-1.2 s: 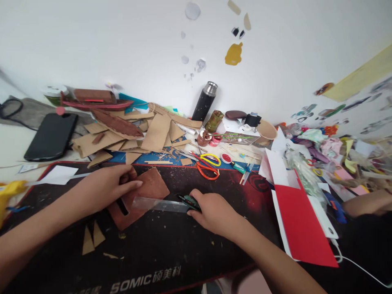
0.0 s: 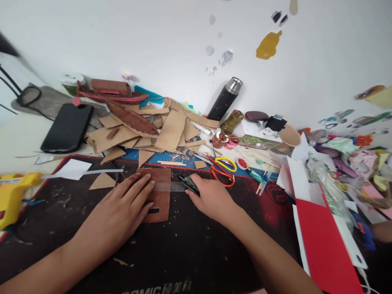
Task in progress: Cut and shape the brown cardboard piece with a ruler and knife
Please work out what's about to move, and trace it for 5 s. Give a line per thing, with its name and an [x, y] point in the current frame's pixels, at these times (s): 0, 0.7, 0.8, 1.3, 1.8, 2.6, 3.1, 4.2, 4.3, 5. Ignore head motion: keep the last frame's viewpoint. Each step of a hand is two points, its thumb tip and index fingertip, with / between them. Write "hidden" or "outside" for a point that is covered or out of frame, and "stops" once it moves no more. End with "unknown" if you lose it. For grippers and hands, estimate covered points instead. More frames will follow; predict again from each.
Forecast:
green and black utility knife: [190, 185] [192, 183] [192, 182] [193, 182] [195, 184] [195, 184] [196, 184] stops
left hand: [147, 204]/[157, 186] [154, 206]/[162, 189] [154, 205]/[162, 188] [156, 206]/[163, 190] [156, 209]/[164, 194] [156, 207]/[164, 181] [157, 209]/[165, 184] [157, 207]/[166, 183] [157, 207]/[166, 183] [157, 209]/[165, 186]
right hand: [189, 191]/[189, 184] [190, 190]/[191, 182] [189, 188]/[190, 180] [189, 187]/[190, 182] [191, 188]/[189, 184] [192, 186]/[190, 183] stops

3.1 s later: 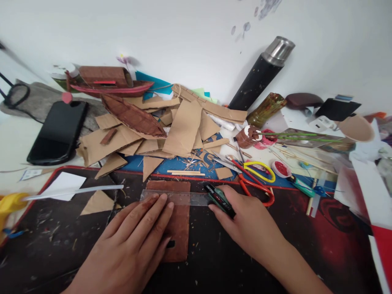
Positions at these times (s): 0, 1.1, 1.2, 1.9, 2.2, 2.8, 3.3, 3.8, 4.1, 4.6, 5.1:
green and black utility knife: [220, 200] [222, 200] [222, 200] [223, 199] [223, 199] [223, 199] [223, 198] [219, 193] [218, 192] [218, 193] [217, 205]
left hand: [169, 243]/[179, 206] [169, 241]/[180, 204] [169, 240]/[180, 204] [169, 243]/[179, 207] [169, 242]/[179, 203] [171, 240]/[180, 206] [171, 240]/[180, 204] [172, 236]/[178, 206] [169, 232]/[178, 205] [169, 233]/[177, 207] [168, 230]/[177, 203]
right hand: [215, 204]/[212, 200] [215, 202]/[212, 197] [216, 202]/[212, 196] [216, 201]/[215, 197] [216, 201]/[214, 197] [216, 200]/[215, 197] [216, 201]/[214, 196] [215, 201]/[211, 188] [214, 199]/[213, 189] [214, 201]/[214, 190] [216, 219]/[221, 224]

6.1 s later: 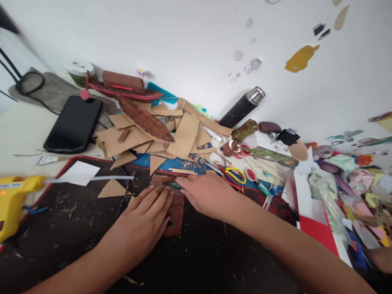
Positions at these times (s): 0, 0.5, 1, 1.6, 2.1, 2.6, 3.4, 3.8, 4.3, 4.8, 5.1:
left hand: [170, 217]/[174, 196] [170, 217]/[174, 196] [167, 217]/[174, 196] [161, 219]/[177, 195] [167, 219]/[176, 196] [168, 218]/[175, 196] [168, 218]/[174, 196] [167, 218]/[176, 196] stops
right hand: [184, 190]/[180, 186] [186, 189]/[180, 185] [188, 186]/[179, 187] [193, 187]/[183, 187] [197, 188]/[185, 186] [192, 187]/[181, 184] [187, 184]/[180, 183] [191, 185]/[180, 183] [189, 184]/[181, 184] [188, 185]/[180, 186] [185, 184]/[180, 186]

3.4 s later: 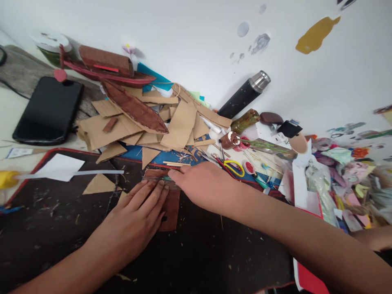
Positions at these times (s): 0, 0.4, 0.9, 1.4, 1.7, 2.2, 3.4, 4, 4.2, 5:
green and black utility knife: [170, 178] [170, 179] [169, 178] [169, 178] [169, 178] [168, 177] [181, 177] [178, 179] stops
right hand: [183, 178]/[175, 177] [186, 179]/[175, 177] [185, 178]/[176, 178] [184, 179]/[175, 180] [181, 179]/[175, 180] [181, 179]/[176, 181] [197, 179]/[186, 177] [192, 182]/[184, 181] stops

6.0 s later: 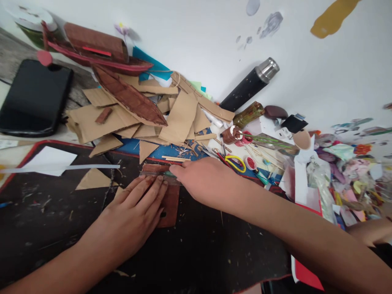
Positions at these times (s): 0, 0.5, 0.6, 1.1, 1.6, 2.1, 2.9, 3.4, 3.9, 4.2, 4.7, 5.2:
green and black utility knife: [171, 173] [167, 174] [168, 174] [171, 174] [175, 175] [177, 175] [176, 174] [169, 175] [179, 169] [171, 173] [167, 173] [170, 174]

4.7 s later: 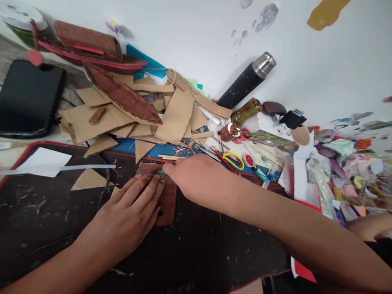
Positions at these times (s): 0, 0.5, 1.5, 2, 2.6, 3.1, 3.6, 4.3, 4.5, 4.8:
green and black utility knife: [164, 172] [167, 173] [179, 172] [176, 174] [177, 174] [174, 173] [178, 174] [171, 173] [170, 173] [175, 174]
right hand: [179, 173]/[172, 175] [181, 174]/[177, 176] [192, 174]/[185, 172] [189, 176]/[183, 176] [193, 177]/[185, 177] [189, 176]/[182, 177] [191, 176]/[183, 175] [188, 175]/[179, 174] [188, 176]/[180, 176] [192, 177]/[183, 177]

